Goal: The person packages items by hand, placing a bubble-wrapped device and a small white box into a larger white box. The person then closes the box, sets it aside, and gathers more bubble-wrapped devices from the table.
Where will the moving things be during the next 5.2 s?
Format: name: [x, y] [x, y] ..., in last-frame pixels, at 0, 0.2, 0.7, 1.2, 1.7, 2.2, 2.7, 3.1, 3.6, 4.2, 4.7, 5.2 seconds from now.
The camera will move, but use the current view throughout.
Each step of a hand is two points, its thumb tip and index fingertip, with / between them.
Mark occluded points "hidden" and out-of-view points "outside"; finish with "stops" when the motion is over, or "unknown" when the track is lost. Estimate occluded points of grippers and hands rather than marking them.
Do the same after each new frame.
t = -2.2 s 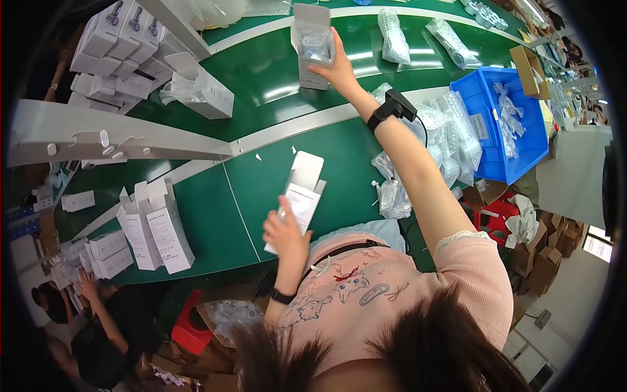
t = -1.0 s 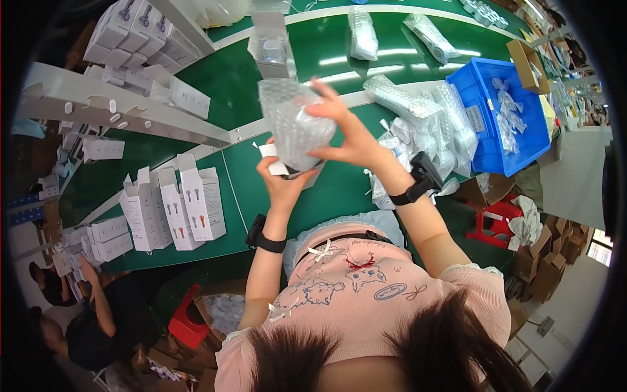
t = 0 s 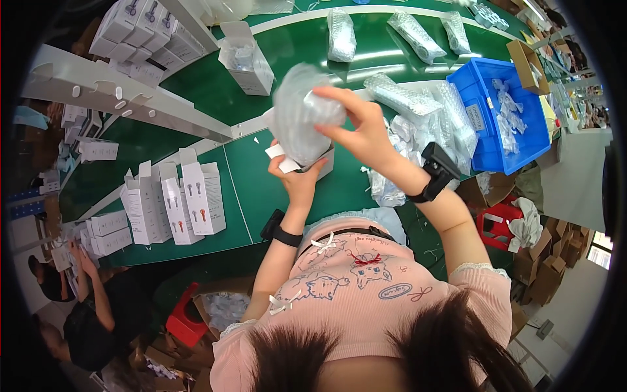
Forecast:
white product box: [306, 160] [300, 155] [309, 144] [308, 144] [309, 142] [327, 35] [293, 16] stops
white product box: [204, 197] [204, 197] [204, 197] [204, 197] [204, 197] [204, 197] [204, 197] [204, 194] [248, 199] [297, 158] [288, 149] [290, 160]
bubble-wrapped device: [305, 116] [302, 123] [310, 146] [308, 146] hidden hidden hidden hidden hidden hidden hidden hidden
bubble-wrapped device: [340, 35] [340, 35] [340, 35] [340, 35] [340, 35] [279, 32] [322, 120] [347, 126] stops
bubble-wrapped device: [416, 36] [416, 36] [416, 36] [416, 36] [416, 36] [416, 36] [345, 9] [352, 39] [337, 146] [297, 113] [377, 107] [302, 141]
small bagged accessory: hidden hidden [394, 130] [355, 124] [315, 154] hidden hidden hidden hidden hidden hidden hidden
left hand: [326, 159]/[283, 154] [330, 154]/[285, 149] [316, 161]/[298, 138] [300, 146]/[290, 145] [302, 149]/[291, 146] [290, 65]/[276, 49] [342, 157]/[323, 139] [202, 186]/[173, 178] [255, 208]/[215, 176] [313, 162]/[279, 152] [319, 157]/[291, 147] [309, 175]/[275, 159]
right hand: [322, 137]/[315, 99] [318, 142]/[314, 114] [394, 122]/[391, 118] [375, 117]/[382, 118] [332, 183]/[317, 154] [323, 67]/[336, 38] [329, 39]/[329, 6] [360, 48]/[359, 16] [364, 112]/[357, 94] [299, 136]/[321, 104] [331, 139]/[337, 112] [418, 177]/[423, 171]

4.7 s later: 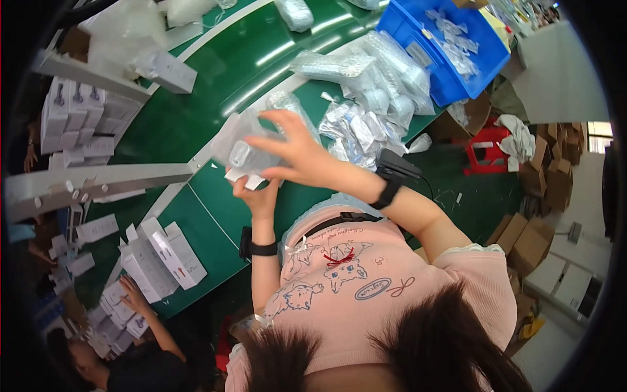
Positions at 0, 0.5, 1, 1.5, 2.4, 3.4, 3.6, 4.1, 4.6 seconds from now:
white product box: [250, 171] [255, 181] [240, 184] [247, 181] [250, 182] [246, 190] [245, 192] [253, 207] [245, 213]
bubble-wrapped device: [245, 149] [243, 178] [237, 182] [253, 180] [260, 175] hidden hidden hidden hidden
small bagged accessory: hidden hidden hidden hidden [316, 157] [262, 185] [260, 185] [273, 189] [269, 191]
left hand: [279, 170]/[245, 174] [276, 192]/[236, 191] [263, 196]/[224, 190] [268, 198]/[248, 190] [256, 194]/[251, 192] [252, 185]/[248, 182] [253, 185]/[249, 183] [262, 192]/[258, 190] [245, 208]/[240, 203]
right hand: [274, 155]/[267, 127] [392, 146]/[394, 138] [337, 131]/[339, 120] [292, 171]/[276, 174] [300, 148]/[287, 144] [270, 193]/[258, 184] [280, 198]/[267, 193] [289, 201]/[286, 194] [304, 220]/[288, 207]

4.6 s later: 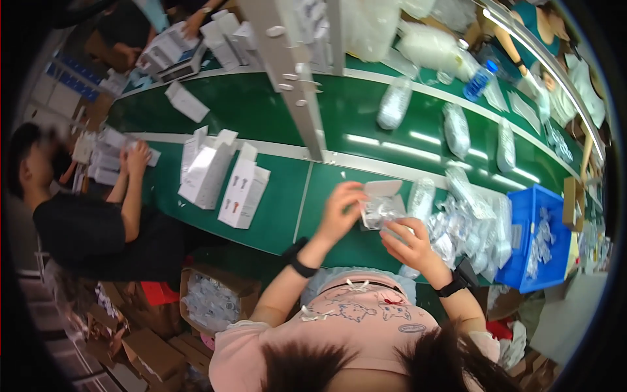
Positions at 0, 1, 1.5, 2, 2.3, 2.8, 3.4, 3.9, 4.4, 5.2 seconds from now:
white product box: [383, 206] [384, 198] [423, 93] [389, 57] [312, 70] stops
white product box: [244, 191] [244, 191] [244, 191] [250, 196] [304, 224] [348, 182] [361, 168] [356, 173] [362, 173] [369, 171]
bubble-wrapped device: [395, 103] [395, 103] [395, 103] [395, 103] [354, 77] [406, 83] [385, 135] [353, 170] [362, 164] [372, 167]
bubble-wrapped device: [456, 130] [456, 130] [456, 130] [456, 130] [456, 130] [456, 130] [456, 130] [387, 91] [428, 112] [428, 112]
left hand: [357, 204]/[357, 198] [387, 242]/[390, 225] [297, 173]/[282, 157] [259, 206]/[252, 173] [309, 241]/[308, 203] [344, 207]/[338, 172] [371, 189]/[350, 169] [365, 196]/[350, 169] [365, 197]/[343, 172] [362, 178]/[361, 171]
right hand: [382, 247]/[387, 230] [381, 223]/[394, 188] [413, 117]/[429, 96] [377, 81]/[391, 64] [332, 92]/[343, 76] [400, 118]/[416, 80] [390, 162]/[396, 142] [383, 121]/[382, 106] [436, 186]/[433, 180] [440, 185]/[441, 183]

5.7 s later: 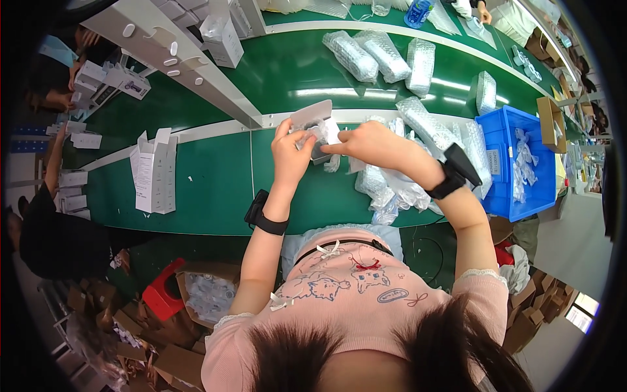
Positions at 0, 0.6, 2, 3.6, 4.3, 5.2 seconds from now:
white product box: [315, 133] [320, 130] [450, 50] [324, 34] stops
white product box: hidden hidden [256, 197] [300, 175] stops
bubble-wrapped device: [351, 56] [351, 56] [351, 56] [351, 56] [343, 32] hidden
bubble-wrapped device: [383, 56] [383, 56] [383, 56] [349, 51] [370, 56] [488, 166]
bubble-wrapped device: [419, 67] [419, 67] [419, 67] [419, 67] hidden [441, 130]
small bagged white cable: [331, 142] [358, 135] [360, 124] stops
left hand: [313, 138]/[308, 131] [313, 135]/[311, 129] [268, 225]/[243, 180] [238, 137]/[235, 136] [301, 62]/[296, 55] [467, 183]/[467, 155]
right hand: [358, 151]/[338, 149] [394, 140]/[381, 132] [439, 44]/[455, 39] [345, 58]/[349, 44] [338, 44]/[326, 50] [479, 142]/[482, 143]

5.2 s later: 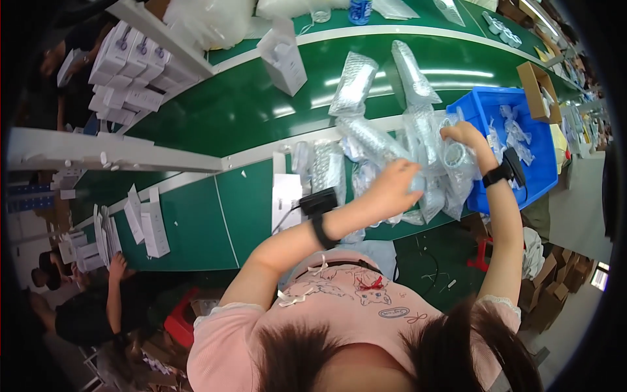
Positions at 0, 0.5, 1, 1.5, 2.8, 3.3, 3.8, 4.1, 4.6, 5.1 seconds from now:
white product box: [287, 198] [277, 216] [263, 213] [250, 213] [225, 215] [228, 220] [154, 111] [223, 19] [201, 46] [201, 46]
white product box: [155, 226] [155, 226] [155, 226] [155, 226] [155, 226] [155, 226] [163, 235] [238, 248] [238, 227] [254, 186]
bubble-wrapped device: [456, 165] [439, 162] [342, 161] [262, 185] hidden [263, 207] hidden hidden hidden hidden
bubble-wrapped device: [413, 75] [413, 75] [413, 75] [413, 75] [413, 75] [413, 75] [413, 75] [413, 75] [311, 100] [244, 141]
left hand: [419, 196]/[416, 164] [289, 211]/[271, 176] [276, 208]/[255, 184] [284, 215]/[252, 200] [247, 210]/[241, 211] [239, 215]/[230, 207] [172, 241]/[150, 224] [244, 261]/[212, 234] [242, 236]/[219, 203] [265, 191]/[233, 175]
right hand: [442, 139]/[449, 137] [422, 149]/[434, 140] [337, 164]/[350, 111] [270, 198]/[245, 190] [270, 225]/[256, 219] [273, 234]/[258, 217] [270, 116]/[281, 78] [302, 27]/[325, 10] [307, 99]/[323, 69] [250, 146]/[269, 103]

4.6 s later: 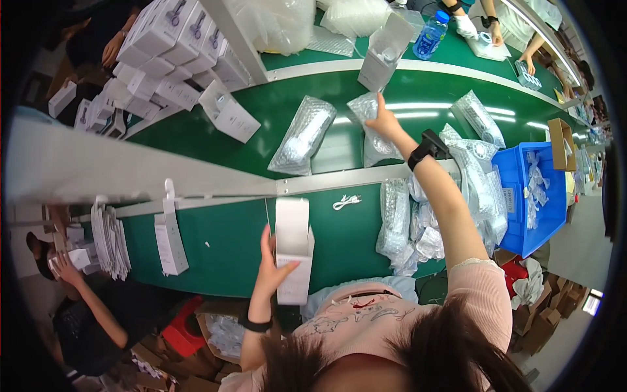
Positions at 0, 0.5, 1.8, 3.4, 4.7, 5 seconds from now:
white product box: [294, 255] [321, 217] [297, 239] [298, 229] [303, 226] [311, 233]
bubble-wrapped device: [303, 135] [303, 135] [293, 141] [360, 250] stops
bubble-wrapped device: [376, 129] [341, 201] [298, 238] [299, 230] hidden [313, 232]
left hand: [300, 264]/[272, 227] [332, 220]/[300, 201] [314, 254]/[269, 243] [294, 233]/[286, 232] [301, 224]/[294, 223] [230, 234]/[203, 225]
right hand: [365, 125]/[382, 97] [346, 179]/[377, 138] [308, 170]/[310, 165] [420, 210]/[428, 207] [317, 247]/[313, 236] [328, 248]/[331, 216]

